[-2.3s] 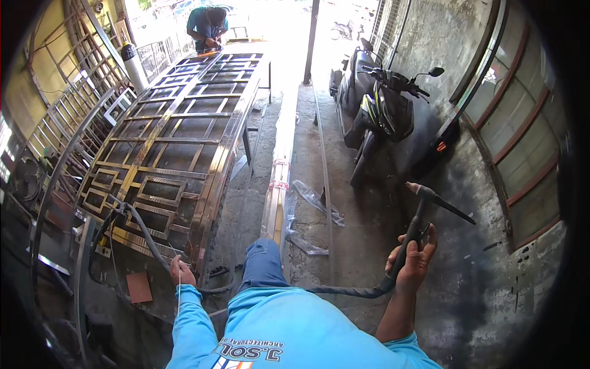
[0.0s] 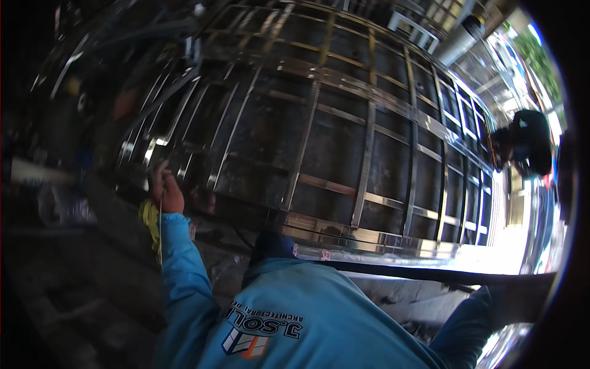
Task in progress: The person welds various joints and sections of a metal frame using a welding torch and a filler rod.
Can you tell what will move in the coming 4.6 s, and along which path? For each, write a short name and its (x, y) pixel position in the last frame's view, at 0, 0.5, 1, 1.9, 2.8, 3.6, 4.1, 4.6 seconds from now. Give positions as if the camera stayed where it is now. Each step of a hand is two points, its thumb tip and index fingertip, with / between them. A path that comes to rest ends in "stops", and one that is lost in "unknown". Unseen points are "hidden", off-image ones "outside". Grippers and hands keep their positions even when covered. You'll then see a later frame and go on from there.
black TIG welding torch: hidden hidden hidden (175, 149) (169, 147) (169, 158) stops
thin metal filler rod: (160, 221) (171, 263) (172, 189) (190, 195) (181, 193) (184, 187) stops
left hand: (169, 173)/(169, 162) (160, 218)/(156, 206) (186, 200)/(180, 189) (188, 181)/(182, 174) (179, 180)/(178, 179) (184, 176)/(179, 172) stops

